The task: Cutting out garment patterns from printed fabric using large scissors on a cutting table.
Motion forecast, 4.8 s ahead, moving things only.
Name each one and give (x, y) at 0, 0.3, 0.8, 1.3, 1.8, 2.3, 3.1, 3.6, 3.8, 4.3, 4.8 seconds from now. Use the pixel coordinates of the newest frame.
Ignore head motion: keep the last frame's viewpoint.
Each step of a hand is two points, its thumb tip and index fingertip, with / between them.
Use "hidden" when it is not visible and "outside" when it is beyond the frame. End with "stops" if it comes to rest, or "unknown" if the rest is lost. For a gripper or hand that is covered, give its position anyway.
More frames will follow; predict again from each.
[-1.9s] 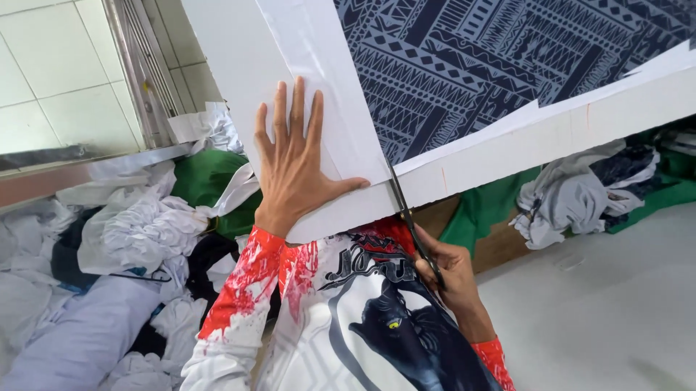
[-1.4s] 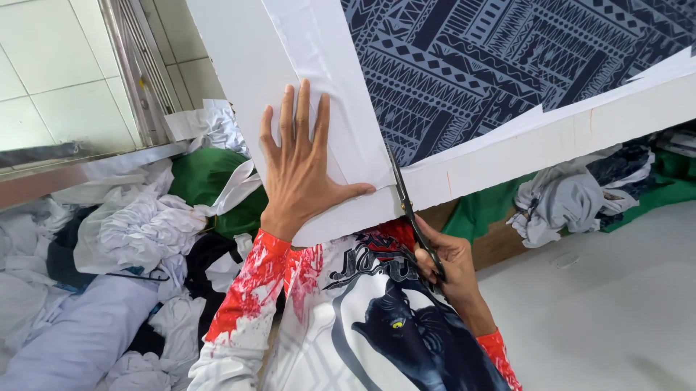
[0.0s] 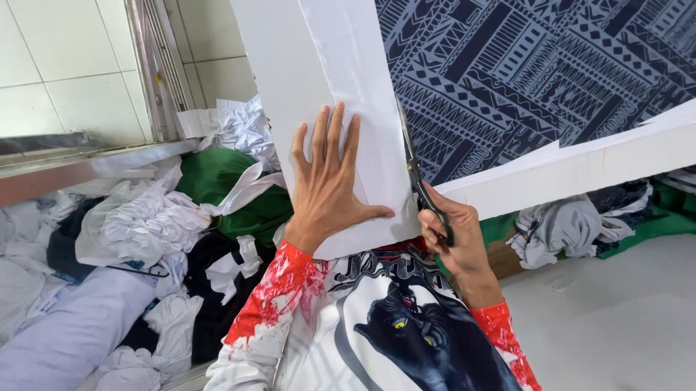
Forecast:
large black-handled scissors: (415, 176) (416, 165) (415, 164) (411, 149) (408, 120) (402, 89) (388, 44) (381, 13) outside outside outside
left hand: (400, 214)/(357, 118) (401, 214)/(357, 119) (394, 221)/(358, 120) (392, 220)/(356, 119) (390, 225)/(356, 118) (386, 227)/(354, 120) stops
right hand: (426, 215)/(423, 184) (430, 201)/(423, 172) (429, 204)/(421, 175) (423, 183)/(417, 154) (423, 154)/(413, 130) (417, 120)/(407, 104) (403, 71)/(392, 63) (396, 36)/(385, 33) (404, 15)/(386, 18) outside outside

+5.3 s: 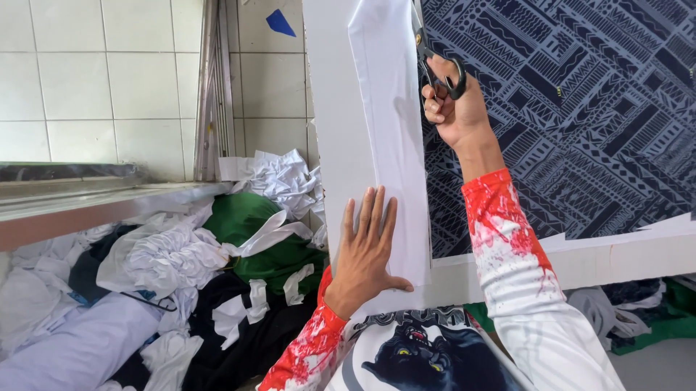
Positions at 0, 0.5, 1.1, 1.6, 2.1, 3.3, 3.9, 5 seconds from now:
large black-handled scissors: (425, 51) (422, 38) (427, 19) (424, 10) (424, 1) (556, 262) (639, 305) (591, 290)
left hand: (410, 288)/(394, 199) (411, 289)/(393, 198) (410, 288)/(393, 197) (410, 289)/(393, 197) (411, 288)/(392, 197) (465, 246)/(455, 218) (501, 254)/(486, 210) (555, 243)/(561, 219)
right hand: (435, 60)/(433, 68) (434, 48)/(423, 49) (434, 21)/(424, 24) (430, 5)/(421, 12) outside (541, 302)/(558, 273) (628, 346)/(640, 320) (601, 333)/(589, 304)

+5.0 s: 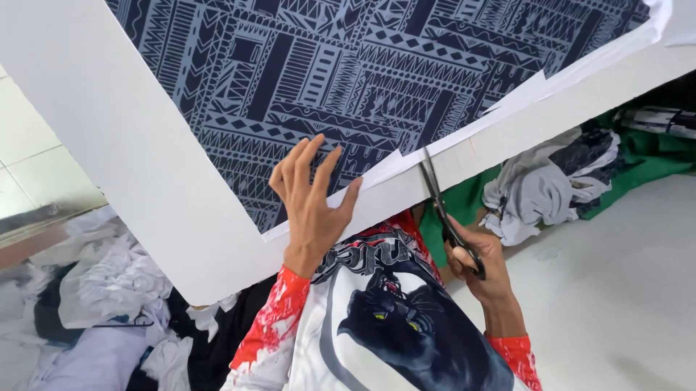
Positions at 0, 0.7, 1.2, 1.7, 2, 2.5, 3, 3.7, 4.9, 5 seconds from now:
large black-handled scissors: (440, 206) (427, 202) (425, 192) (418, 179) (416, 174) (410, 160) (403, 141) (392, 119) (369, 75) (367, 76)
left hand: (359, 177)/(342, 150) (379, 173)/(365, 143) (379, 173)/(365, 141) (379, 173)/(363, 138) (380, 172)/(363, 136) (380, 173)/(363, 135) (380, 172)/(363, 136) (378, 175)/(361, 138) stops
right hand: (451, 252)/(444, 221) (438, 247)/(436, 214) (437, 236)/(434, 203) (431, 221)/(429, 189) (429, 217)/(427, 185) (423, 203)/(420, 173) (417, 183)/(412, 156) (404, 161)/(401, 134) (382, 115)/(381, 91) (381, 117)/(380, 91)

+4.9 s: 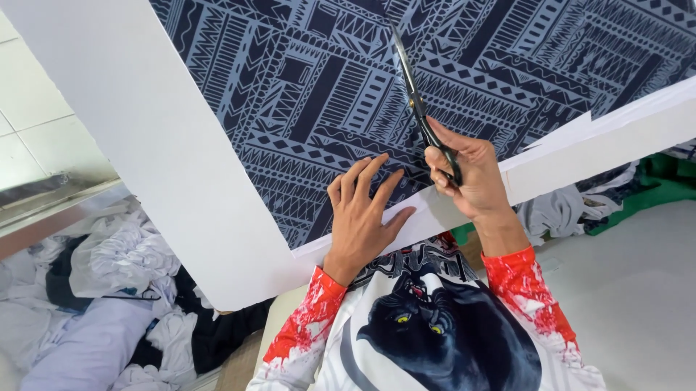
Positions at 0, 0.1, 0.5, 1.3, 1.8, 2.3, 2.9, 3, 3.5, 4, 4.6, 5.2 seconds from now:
large black-handled scissors: (419, 109) (416, 109) (414, 87) (404, 62) (400, 42) (397, 30) (388, 4) (385, 4) outside outside outside outside
right hand: (429, 152)/(428, 123) (428, 153)/(426, 124) (428, 127)/(421, 104) (415, 101)/(412, 78) (412, 75)/(407, 57) (407, 53)/(399, 41) (389, 21)/(407, 31) (384, 24)/outside outside outside outside outside

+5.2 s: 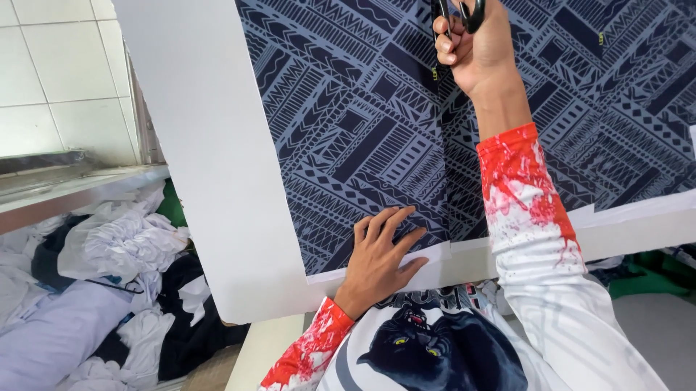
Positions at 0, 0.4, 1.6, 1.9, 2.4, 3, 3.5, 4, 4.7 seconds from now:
large black-handled scissors: (461, 11) outside outside (345, 112) (537, 262) (599, 240) outside (596, 282) (576, 296)
navy patterned fabric piece: (355, 126) (355, 126) (312, 112) (271, 181) (243, 172) (251, 158) stops
left hand: (425, 258)/(422, 230) (424, 258)/(421, 231) (370, 241)/(349, 214) (233, 245)/(214, 239) (266, 172)/(239, 147) (454, 239)/(448, 172) (451, 235)/(455, 167) (465, 240)/(430, 156) (466, 240)/(424, 154)
right hand: outside/(458, 7) outside outside (349, 157)/(360, 120) (509, 289)/(530, 272) (585, 279)/(602, 256) (691, 278)/outside (612, 329)/(609, 290) (592, 343)/(576, 304)

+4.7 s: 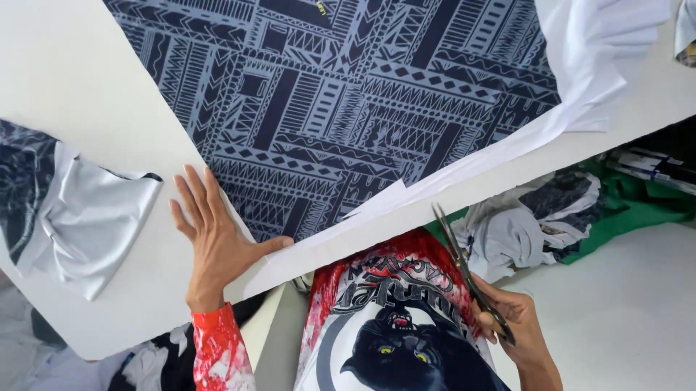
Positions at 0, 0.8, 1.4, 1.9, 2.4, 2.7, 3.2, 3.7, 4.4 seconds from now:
large black-handled scissors: (464, 269) (468, 267) (487, 252) (467, 274) (488, 261) (467, 269) (429, 240) (434, 243) (434, 237)
left hand: (294, 242)/(205, 170) (293, 225)/(197, 170) (291, 228)/(196, 171) (294, 228)/(202, 169) stops
right hand: (476, 320)/(471, 277) (486, 309)/(480, 275) (497, 295)/(496, 264) (489, 310)/(481, 281) (508, 305)/(499, 268) (482, 315)/(478, 277) (444, 291)/(439, 252) (446, 296)/(443, 258) (448, 287)/(442, 250)

